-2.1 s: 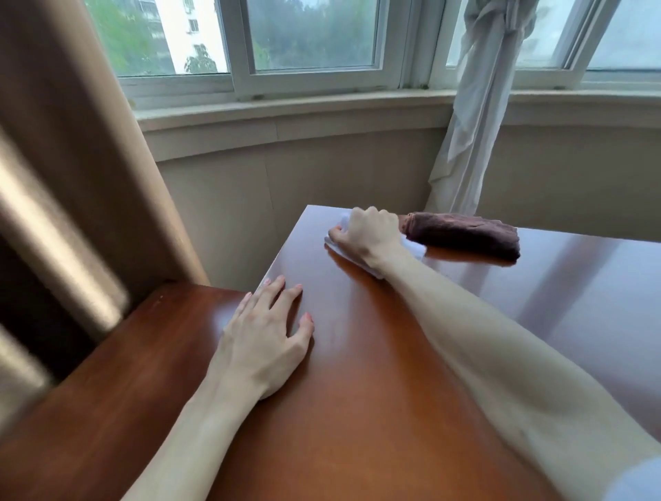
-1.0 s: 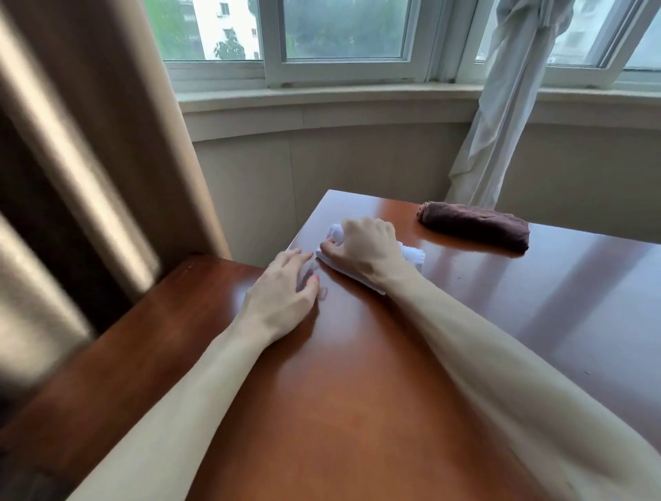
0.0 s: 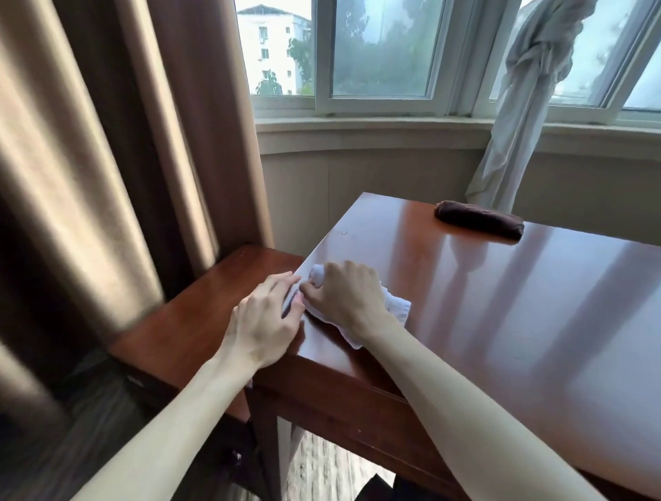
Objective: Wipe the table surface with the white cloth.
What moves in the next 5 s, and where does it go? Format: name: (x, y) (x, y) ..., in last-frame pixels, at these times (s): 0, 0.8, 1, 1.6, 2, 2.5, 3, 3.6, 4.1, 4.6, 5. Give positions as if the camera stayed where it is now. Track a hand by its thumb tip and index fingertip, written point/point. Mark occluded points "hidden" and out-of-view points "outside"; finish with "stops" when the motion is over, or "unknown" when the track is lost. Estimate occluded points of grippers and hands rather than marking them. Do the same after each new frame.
white cloth: (353, 305) (334, 268) (339, 324) (425, 337) (428, 328) (383, 319) (441, 244) (454, 289) (455, 248) (447, 271) (462, 279)
left hand: (296, 293)/(297, 277) (287, 294)/(288, 264) (284, 292)/(292, 272) (304, 318)/(314, 310) (305, 320)/(314, 309) (323, 300)/(322, 287) (386, 256)/(375, 239) stops
right hand: (307, 281)/(325, 284) (294, 255)/(308, 259) (291, 306)/(312, 309) (378, 314)/(383, 313) (380, 304)/(395, 304) (331, 298)/(347, 296) (413, 225)/(425, 228) (414, 273)/(423, 270) (424, 234)/(440, 239) (408, 257)/(418, 255) (423, 264)/(423, 261)

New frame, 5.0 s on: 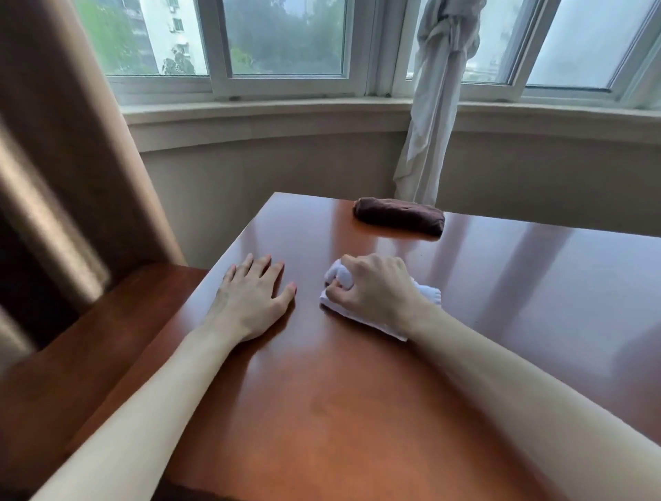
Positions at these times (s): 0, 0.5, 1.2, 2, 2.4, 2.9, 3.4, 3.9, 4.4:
white cloth: (377, 300) (369, 250) (338, 380) (299, 241) (244, 309) (269, 339) (352, 418) (409, 399) (376, 318)
left hand: (290, 282)/(279, 257) (292, 283)/(282, 257) (207, 374)/(209, 334) (207, 316)/(196, 286) (169, 302)/(172, 287) (126, 386)/(140, 349) (254, 484)/(245, 379) (278, 434)/(279, 381) (305, 295)/(302, 276)
right hand: (330, 289)/(335, 280) (333, 240)/(348, 240) (278, 356)/(304, 354) (270, 232)/(286, 237) (183, 303)/(211, 303) (216, 320)/(238, 316) (284, 411)/(292, 387) (342, 379)/(352, 360) (327, 295)/(344, 291)

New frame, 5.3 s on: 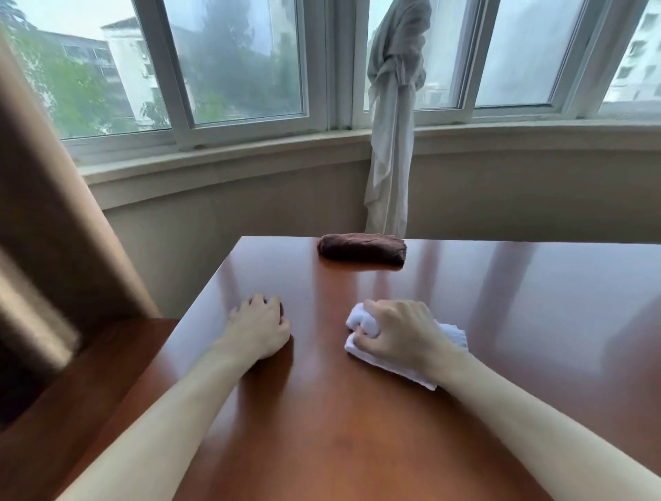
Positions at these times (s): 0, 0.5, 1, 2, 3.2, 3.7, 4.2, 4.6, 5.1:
white cloth: (403, 344) (413, 298) (411, 297) (364, 274) (321, 259) (360, 304) (327, 243) (367, 292) (394, 252)
rolled brown towel: (362, 248) (368, 248) (308, 230) (250, 255) (244, 259) stops
left hand: (280, 314)/(274, 305) (349, 260)/(362, 231) (294, 228)/(306, 212) (272, 249)/(264, 238) (265, 304)/(269, 287) (306, 283)/(304, 263) stops
right hand: (360, 333)/(365, 326) (378, 282)/(391, 286) (375, 289)/(387, 290) (331, 262)/(341, 263) (292, 252)/(307, 253) (325, 298)/(336, 294) (302, 236)/(314, 237) (329, 286)/(339, 280) (367, 235)/(383, 239)

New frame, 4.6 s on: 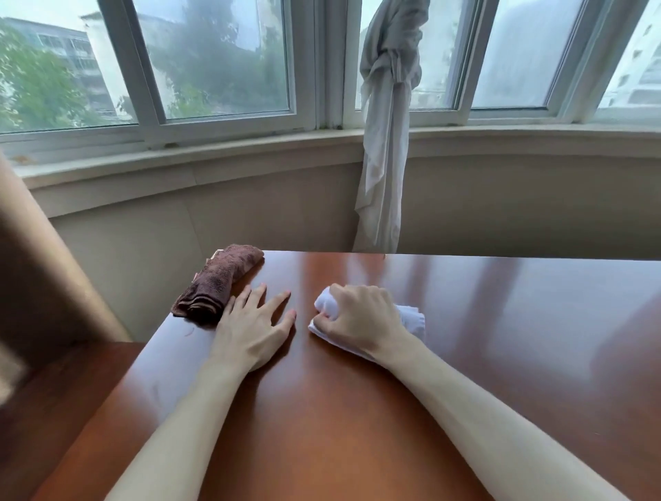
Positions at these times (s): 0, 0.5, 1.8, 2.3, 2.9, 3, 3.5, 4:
white cloth: (365, 324) (393, 270) (369, 266) (368, 399) (359, 265) (360, 280) (377, 386) (355, 265)
left hand: (292, 311)/(287, 288) (290, 312)/(284, 287) (297, 333)/(294, 304) (294, 335)/(293, 308) (293, 332)/(293, 304) (294, 329)/(292, 304) (293, 335)/(293, 308) (295, 330)/(291, 301)
right hand: (320, 319)/(331, 308) (362, 251)/(380, 255) (337, 249)/(354, 253) (311, 402)/(333, 386) (326, 252)/(344, 257) (323, 272)/(333, 270) (320, 376)/(331, 361) (322, 254)/(339, 257)

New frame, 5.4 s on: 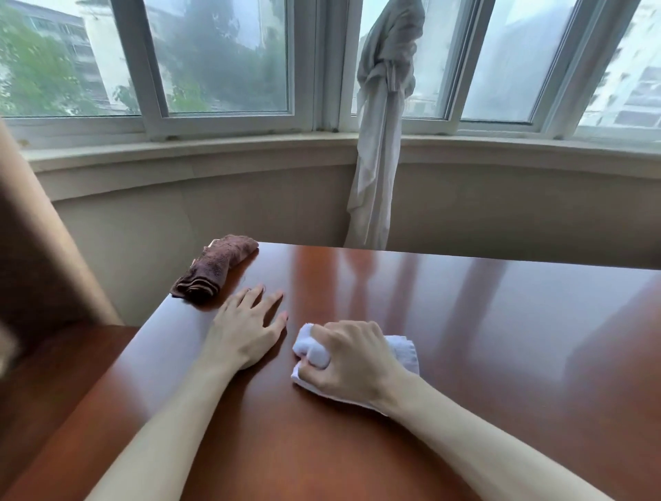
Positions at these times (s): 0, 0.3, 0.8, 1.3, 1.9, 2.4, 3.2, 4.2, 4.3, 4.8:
white cloth: (353, 367) (360, 293) (339, 301) (323, 298) (324, 299) (363, 309) (363, 416) outside outside outside
left hand: (283, 313)/(281, 290) (281, 313)/(281, 291) (280, 309)/(281, 288) (271, 307)/(269, 284) (272, 307)/(270, 287) (272, 311)/(272, 291) (276, 324)/(281, 306) outside outside outside
right hand: (305, 365)/(322, 353) (325, 279)/(333, 279) (298, 296)/(307, 288) (282, 294)/(289, 289) (283, 291)/(296, 288) (322, 299)/(331, 293) (305, 417)/(330, 399) outside (235, 487)/(274, 464) outside/(254, 483)

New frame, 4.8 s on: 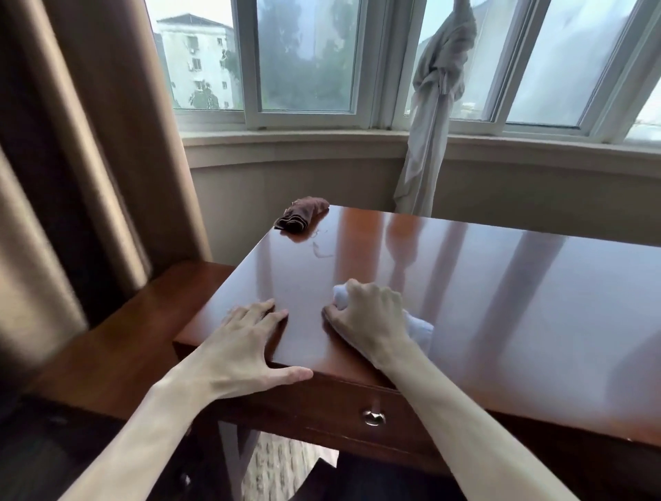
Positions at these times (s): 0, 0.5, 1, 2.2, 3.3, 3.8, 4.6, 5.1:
white cloth: (378, 322) (475, 383) (469, 314) (464, 294) (455, 289) (453, 240) (465, 294) (436, 227)
left hand: (307, 363)/(293, 309) (378, 337)/(371, 305) (398, 304)/(389, 291) (402, 251)/(392, 238) (401, 250)/(392, 237) (403, 248)/(394, 235) (401, 252)/(392, 238) (402, 247)/(392, 231)
right hand: (331, 300)/(347, 302) (416, 356)/(427, 348) (425, 292)/(436, 294) (429, 271)/(444, 278) (418, 272)/(426, 273) (425, 225)/(436, 229) (427, 282)/(432, 280) (413, 216)/(419, 220)

